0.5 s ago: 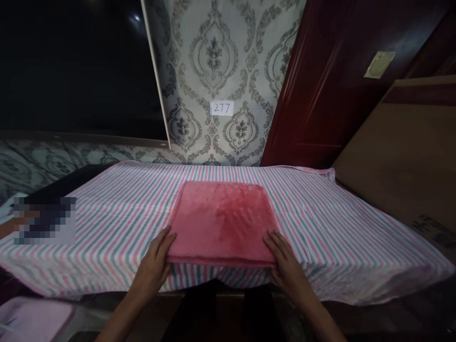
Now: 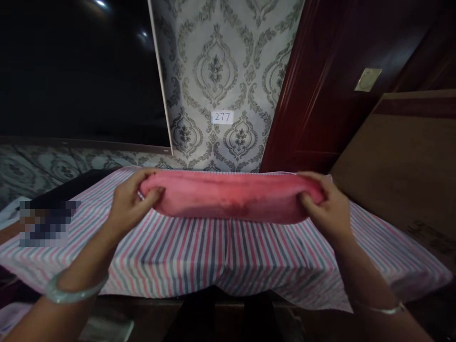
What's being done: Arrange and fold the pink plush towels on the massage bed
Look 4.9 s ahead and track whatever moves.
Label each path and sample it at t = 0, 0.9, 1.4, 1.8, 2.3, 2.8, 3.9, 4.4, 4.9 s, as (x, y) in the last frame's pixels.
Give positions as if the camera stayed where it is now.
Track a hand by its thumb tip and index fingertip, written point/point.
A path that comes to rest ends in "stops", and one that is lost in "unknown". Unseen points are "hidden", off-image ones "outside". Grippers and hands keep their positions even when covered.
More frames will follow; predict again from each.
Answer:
pink plush towel: (229, 197) (224, 220) (226, 220) (226, 220) (226, 220) (226, 220) (232, 227) (236, 224) (226, 227)
left hand: (162, 187)/(163, 176) (212, 182)/(209, 178) (223, 194)/(219, 188) (209, 189)/(205, 189) (209, 187)/(204, 181) (217, 235)/(218, 216) (185, 213)/(184, 211) (186, 207)/(180, 195) (184, 231)/(169, 219)
right hand: (300, 192)/(297, 176) (242, 182)/(242, 179) (231, 191)/(230, 189) (244, 190)/(243, 193) (244, 191)/(245, 186) (232, 233)/(231, 216) unknown

